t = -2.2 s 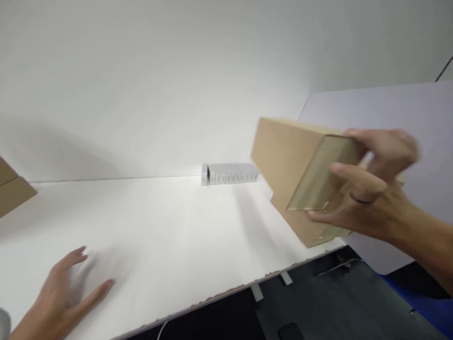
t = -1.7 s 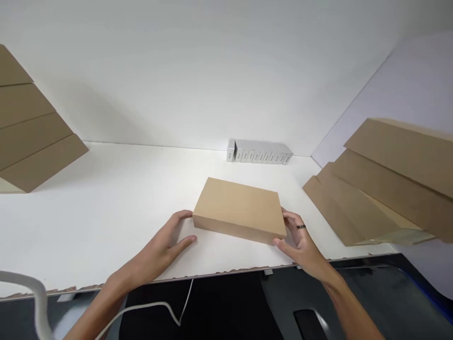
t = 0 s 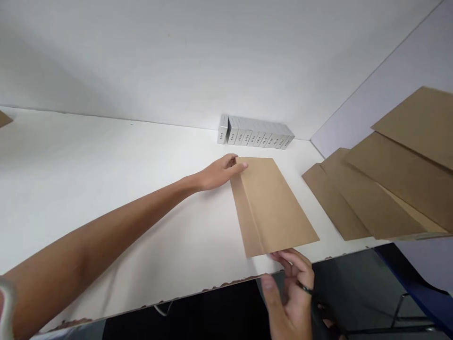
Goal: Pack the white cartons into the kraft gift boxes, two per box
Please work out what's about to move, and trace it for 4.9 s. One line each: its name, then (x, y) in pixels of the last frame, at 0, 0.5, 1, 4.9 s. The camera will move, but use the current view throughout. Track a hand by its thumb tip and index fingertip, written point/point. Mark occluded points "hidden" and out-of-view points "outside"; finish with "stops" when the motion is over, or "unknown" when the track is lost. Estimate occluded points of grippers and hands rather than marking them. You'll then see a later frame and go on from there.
kraft gift box with black lining: (270, 205) (225, 204) (227, 229) (217, 210)
stack of kraft gift boxes: (386, 175) (386, 175) (386, 175) (378, 146)
left hand: (245, 167)/(239, 159) (180, 231)/(169, 230) unknown
right hand: (270, 272)/(282, 258) (264, 229)/(283, 222) (290, 243)/(283, 238) (342, 175)/(376, 173)

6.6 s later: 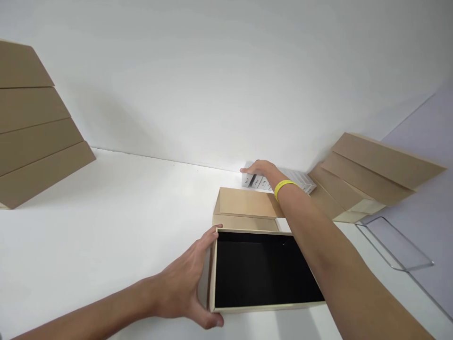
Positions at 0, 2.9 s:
left hand: (215, 330)/(217, 227) outside/(227, 239)

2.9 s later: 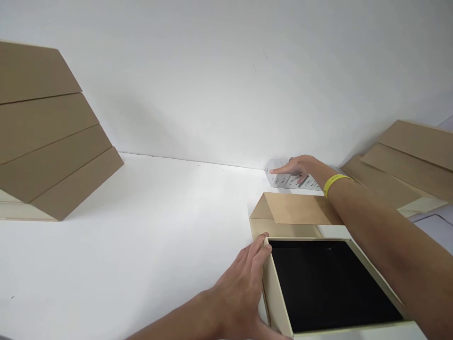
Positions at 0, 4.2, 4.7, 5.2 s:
kraft gift box with black lining: (322, 274) (345, 274) stops
white carton: hidden (292, 301) (310, 301) (310, 301)
left hand: outside/(270, 244) (332, 324)/(311, 284) (237, 233)/(214, 194) unknown

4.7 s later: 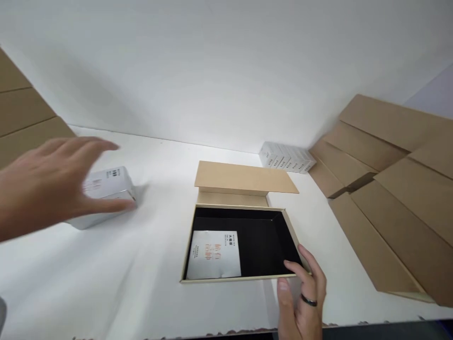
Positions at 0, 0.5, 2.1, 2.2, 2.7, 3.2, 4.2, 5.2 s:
white carton: (108, 185) hidden hidden hidden (215, 265) stops
white carton: (106, 207) (106, 207) (261, 233) (287, 244) (289, 255) (285, 251) (275, 260) (269, 258)
right hand: (284, 279)/(282, 265) (283, 278)/(282, 264) (274, 281)/(282, 265) (283, 281)/(293, 264) (286, 279)/(310, 265) (285, 280)/(312, 271) (279, 283)/(316, 270) unknown

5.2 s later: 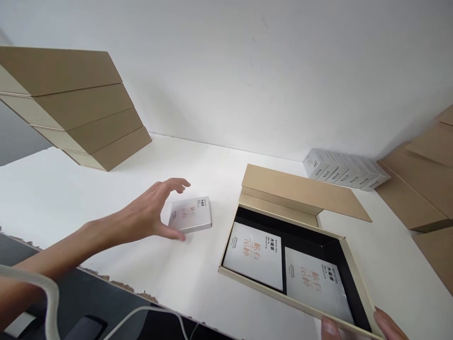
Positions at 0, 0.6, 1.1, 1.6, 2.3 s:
white carton: (255, 255) (255, 255) (255, 255) (272, 271) (264, 262)
white carton: (191, 214) (251, 232) (333, 282) (310, 283) (320, 281)
left hand: (183, 228)/(185, 196) (234, 254)/(236, 211) (310, 318)/(305, 256) (273, 304)/(282, 254) (260, 258)/(260, 231)

